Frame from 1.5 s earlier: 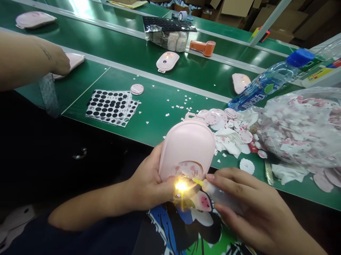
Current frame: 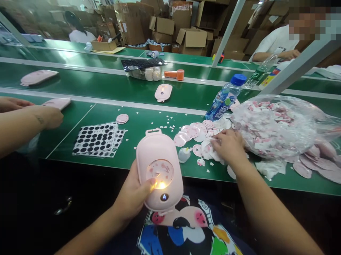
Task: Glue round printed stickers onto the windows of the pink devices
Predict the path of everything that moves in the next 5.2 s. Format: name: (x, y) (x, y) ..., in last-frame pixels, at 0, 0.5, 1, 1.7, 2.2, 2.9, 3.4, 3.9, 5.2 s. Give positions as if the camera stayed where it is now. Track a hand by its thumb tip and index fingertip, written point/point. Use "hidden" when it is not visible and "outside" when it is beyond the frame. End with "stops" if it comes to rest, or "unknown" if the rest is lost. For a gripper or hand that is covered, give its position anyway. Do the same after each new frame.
pink device with lit round window: (159, 171) (162, 170) (168, 171) (167, 172) (166, 171) (161, 168) (106, 146) (107, 148) hidden
white wiping cloth: (212, 149) (234, 118) hidden hidden (232, 146) (217, 133) (217, 138) (217, 143) (232, 137)
left hand: (157, 175)/(150, 158) (160, 173)/(156, 152) (166, 176)/(161, 155) (166, 179)/(159, 155) (161, 175)/(155, 153) (157, 172)/(151, 152) (123, 155)/(101, 131) (125, 155)/(104, 131) unknown
right hand: (213, 138)/(215, 137) (242, 106)/(246, 104) (180, 172)/(169, 167) (183, 180)/(172, 175) (252, 139)/(252, 128) (228, 148)/(227, 132) unknown

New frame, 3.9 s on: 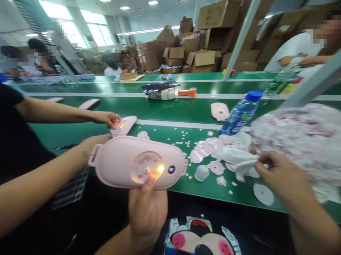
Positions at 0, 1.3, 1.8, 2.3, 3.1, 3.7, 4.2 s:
pink device with lit round window: (140, 164) hidden hidden hidden (158, 159) stops
white wiping cloth: (240, 159) (256, 154) (244, 156) stops
small cartoon cat sticker: (221, 181) (221, 181) (221, 181) (221, 181) (221, 181) (225, 176) (257, 164)
right hand: (257, 163)/(260, 162) (274, 142)/(284, 126) (279, 159)/(280, 159) (279, 177)/(278, 174) (226, 174)/(221, 172) (224, 177)/(216, 168) (249, 173)/(261, 156)

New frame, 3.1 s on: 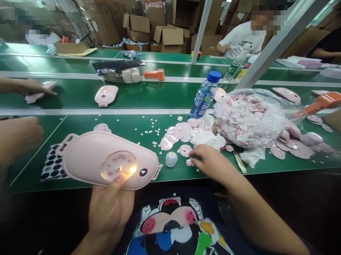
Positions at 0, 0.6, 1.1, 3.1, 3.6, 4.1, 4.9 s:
pink device with lit round window: (111, 161) (111, 162) (110, 159) (116, 157) (114, 162) (108, 168) (119, 166)
small cartoon cat sticker: (190, 163) (191, 160) (212, 147) (227, 146) (228, 149) hidden hidden
left hand: (127, 167)/(112, 149) (126, 169)/(112, 152) (125, 173)/(111, 148) (131, 169)/(103, 144) (131, 172)/(108, 147) (127, 174)/(109, 156) (129, 171)/(115, 154)
right hand: (192, 158)/(188, 157) (190, 161)/(183, 154) (207, 156)/(216, 138) (231, 148)/(228, 146) (228, 150)/(227, 146) (190, 150)/(189, 146) (180, 161)/(174, 148)

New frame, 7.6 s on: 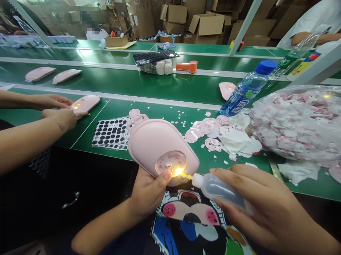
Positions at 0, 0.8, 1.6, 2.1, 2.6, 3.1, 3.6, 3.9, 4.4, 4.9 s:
pink device with lit round window: (163, 151) (149, 147) (137, 146) (148, 151) (163, 156) (180, 165) (179, 165) stops
glue bottle with yellow nozzle: (220, 190) (222, 142) (180, 126) stops
small cartoon cat sticker: hidden hidden hidden hidden (227, 143) (183, 172) stops
left hand: (172, 169)/(176, 163) (158, 157)/(150, 142) (155, 161)/(142, 140) (165, 170)/(152, 144) (173, 172)/(163, 146) (182, 179)/(180, 156) (180, 180)/(179, 157) (180, 178)/(179, 156) (178, 178)/(174, 150) (179, 178)/(174, 152)
right hand: (222, 195)/(212, 182) (223, 152)/(214, 140) (215, 140)/(207, 137) (216, 140)/(213, 137) (228, 141)/(222, 135) (193, 184)/(186, 183) (192, 183)/(186, 182) (193, 178)/(186, 183) (195, 174)/(200, 140) (189, 172)/(191, 145)

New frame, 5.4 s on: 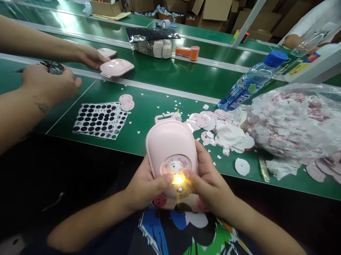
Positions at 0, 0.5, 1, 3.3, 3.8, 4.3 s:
pink device with lit round window: (172, 158) (170, 157) (153, 151) (232, 27) (229, 74) (229, 74)
pink device with lit round window: (117, 67) (117, 67) (117, 67) (117, 67) (192, 42) (153, 47)
small cartoon cat sticker: (175, 166) (173, 168) (151, 157) hidden hidden hidden
left hand: (172, 174)/(169, 145) (177, 176)/(171, 147) (158, 160)/(152, 146) (192, 63)/(189, 63) (173, 56)/(169, 57) (144, 61)/(135, 48)
right hand: (184, 171)/(189, 139) (183, 174)/(188, 141) (188, 180)/(190, 144) unknown

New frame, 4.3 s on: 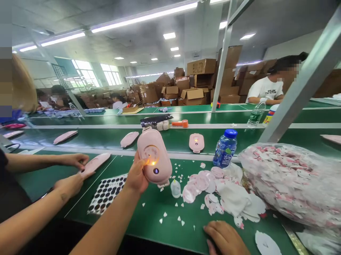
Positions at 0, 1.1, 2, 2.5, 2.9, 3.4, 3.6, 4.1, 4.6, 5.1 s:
pink device with lit round window: (154, 156) (177, 228) (149, 218) (168, 216) (170, 217) (161, 200) (158, 194) stops
glue bottle with yellow nozzle: (175, 188) hidden (180, 190) outside outside (203, 252) (209, 248) (196, 240) outside outside
flat metal blade: (295, 240) (295, 240) (295, 240) (295, 240) (295, 240) (295, 240) (295, 240) (295, 240) (306, 232) outside
left hand: (151, 155)/(147, 145) (171, 249)/(171, 225) (148, 225)/(145, 209) (163, 233)/(162, 214) (165, 225)/(159, 199) unknown
right hand: (213, 239)/(205, 231) (189, 246)/(193, 200) (179, 193)/(179, 181) outside/(198, 245) outside/(197, 240) outside/(197, 238) outside/(201, 233) (247, 227)/(245, 214) (324, 247)/(324, 254) outside

